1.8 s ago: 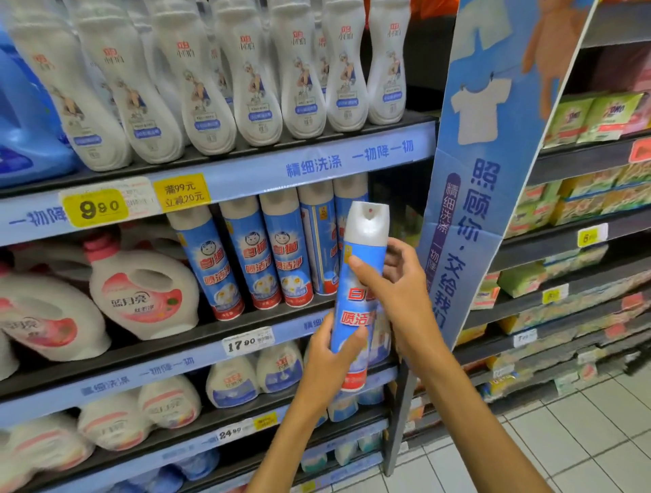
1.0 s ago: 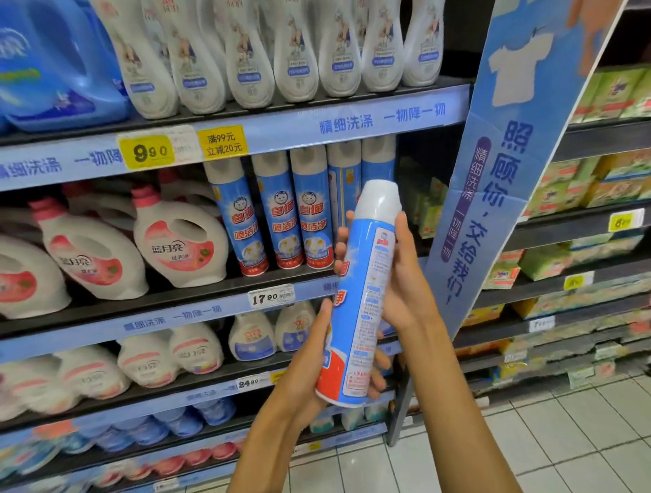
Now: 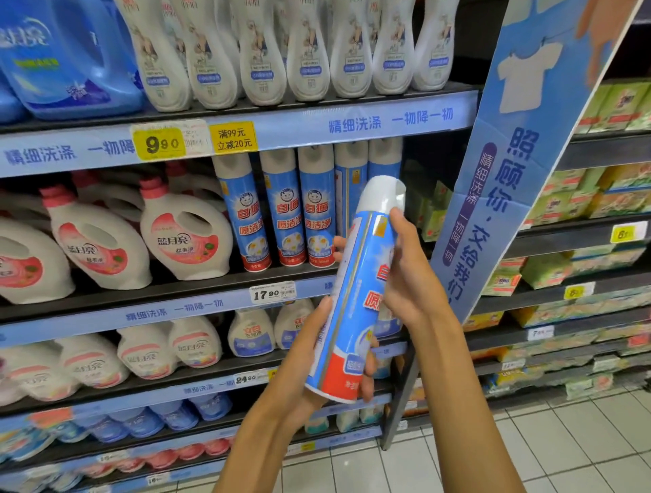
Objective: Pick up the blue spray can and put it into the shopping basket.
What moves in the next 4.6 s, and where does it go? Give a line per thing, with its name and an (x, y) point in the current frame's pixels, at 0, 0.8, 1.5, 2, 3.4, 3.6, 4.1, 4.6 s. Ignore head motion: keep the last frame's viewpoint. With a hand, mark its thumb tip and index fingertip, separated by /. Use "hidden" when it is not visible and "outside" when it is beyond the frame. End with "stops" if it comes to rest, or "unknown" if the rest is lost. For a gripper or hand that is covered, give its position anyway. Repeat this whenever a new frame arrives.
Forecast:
blue spray can with white cap: (356, 292) (369, 298) (370, 259) (394, 238) (417, 189) (417, 190) (422, 179) (422, 179)
blue spray can with white cap: (384, 163) (384, 163) (384, 163) (384, 163) (384, 163) (384, 163) (384, 163) (375, 184)
left hand: (337, 302)/(384, 341) (350, 291)/(398, 328) (382, 319)/(365, 281) (401, 296)/(382, 268) (413, 260)/(399, 229) (398, 262)/(397, 235) (360, 239)/(366, 223) (352, 246)/(365, 231)
right hand: (388, 211)/(347, 222) (371, 235)/(355, 254) (376, 264)/(362, 210) (381, 236)/(405, 199) (407, 190)/(426, 176) (413, 201)/(427, 183) (384, 184)/(392, 179) (396, 182)/(391, 174)

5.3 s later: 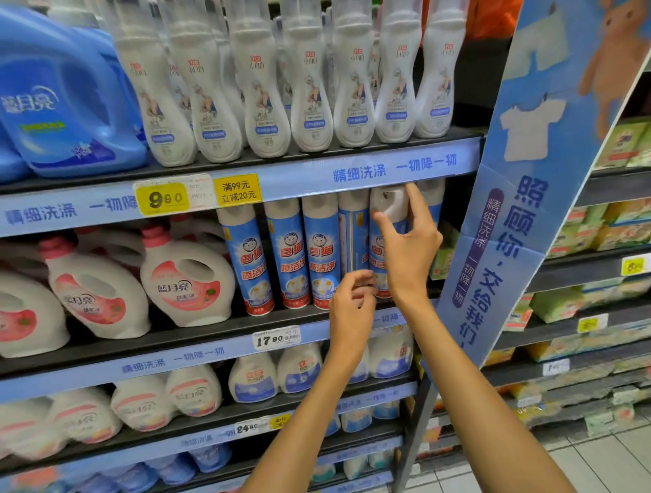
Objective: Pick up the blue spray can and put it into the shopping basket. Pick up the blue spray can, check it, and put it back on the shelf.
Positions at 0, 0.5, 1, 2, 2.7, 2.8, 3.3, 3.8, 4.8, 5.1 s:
blue spray can with white cap: (387, 241) (388, 265) (366, 315) (514, 456) hidden hidden hidden hidden outside outside
left hand: (368, 292)/(373, 273) (394, 297)/(371, 267) (348, 323)/(368, 321) (450, 423)/(467, 450) outside unknown
right hand: (376, 210)/(406, 183) (378, 223)/(411, 195) (387, 238)/(361, 237) (595, 434)/(579, 417) unknown

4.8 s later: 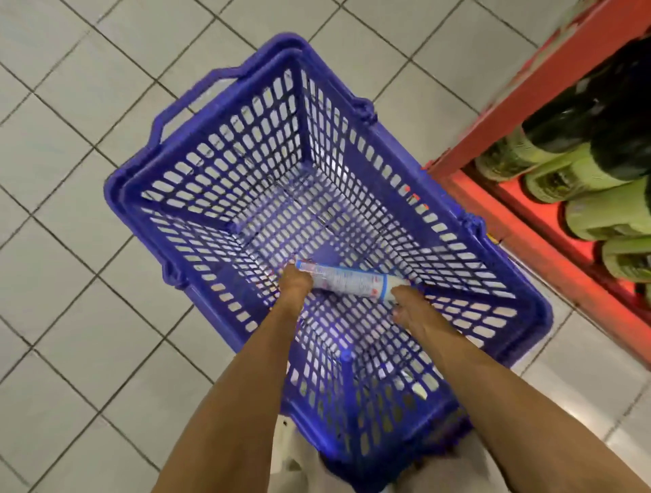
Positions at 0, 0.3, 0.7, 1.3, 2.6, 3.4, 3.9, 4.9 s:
left hand: (303, 276)/(301, 274) (307, 303)/(309, 302) unknown
right hand: (390, 293)/(388, 293) (435, 311)/(423, 300) unknown

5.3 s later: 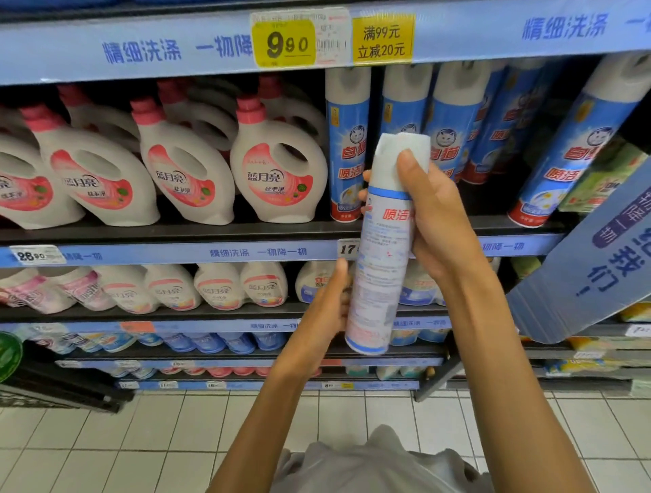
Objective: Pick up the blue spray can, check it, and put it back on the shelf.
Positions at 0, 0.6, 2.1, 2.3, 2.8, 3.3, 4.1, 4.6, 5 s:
blue spray can with white cap: (384, 244) (373, 250) (510, 146) (509, 139) (499, 140) (502, 128) stops
blue spray can with white cap: (452, 127) (452, 127) (452, 127) (452, 127) (452, 127) (446, 142) (462, 160) (415, 246) (398, 243)
left hand: (347, 260)/(381, 261) (342, 268)/(382, 284) (482, 218)/(455, 181) (484, 235)/(465, 193) (486, 242)/(465, 199) (431, 213)/(419, 177) (445, 231)/(411, 184) (404, 298)/(411, 297) (378, 273)/(395, 281)
right hand: (398, 151)/(377, 156) (391, 158)/(361, 172) (543, 82)/(536, 75) (534, 85)/(537, 69) (494, 130)/(520, 101) (453, 109)/(499, 89) (461, 123)/(527, 84) (477, 159)/(442, 159) (437, 163)/(423, 150)

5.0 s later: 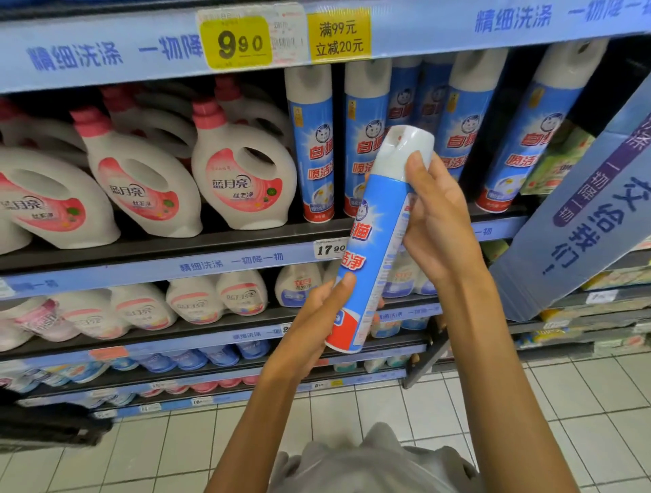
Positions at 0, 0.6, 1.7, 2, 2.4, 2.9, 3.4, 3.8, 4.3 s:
blue spray can with white cap: (374, 242) (363, 250) (372, 245) (359, 243) (368, 239) (377, 265) (392, 265) (391, 237) (413, 154)
left hand: (357, 274)/(374, 278) (337, 263)/(377, 287) (349, 266)/(371, 263) (376, 299)/(356, 254) (375, 306)/(369, 274) (363, 259)/(406, 286) (376, 285)/(407, 294) (401, 280)/(395, 265) (404, 222)/(375, 188)
right hand: (405, 158)/(390, 145) (371, 160)/(364, 152) (375, 155)/(368, 149) (337, 251)/(320, 188) (374, 171)/(354, 150) (391, 169)/(370, 194) (398, 172)/(369, 194) (391, 181)/(382, 176) (409, 108)/(447, 95)

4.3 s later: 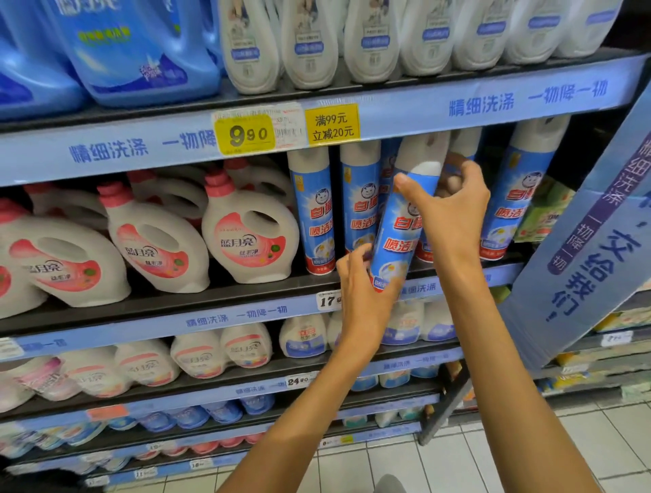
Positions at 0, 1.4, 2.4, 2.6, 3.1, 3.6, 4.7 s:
blue spray can with white cap: (405, 215) (401, 201) (407, 180) stops
blue spray can with white cap: (361, 198) (361, 198) (355, 196) (360, 200) (351, 231) (338, 300) (382, 349)
left hand: (403, 274)/(372, 242) (397, 270)/(380, 241) (360, 259)/(346, 231) (373, 253)/(340, 227) (364, 283)/(339, 248) (337, 331)/(354, 325) (358, 338)/(420, 396)
right hand: (398, 174)/(432, 161) (407, 203)/(415, 198) (345, 179)/(375, 179) (346, 184)/(382, 150) (334, 212)/(379, 156) (354, 222)/(347, 210) (405, 223)/(350, 240)

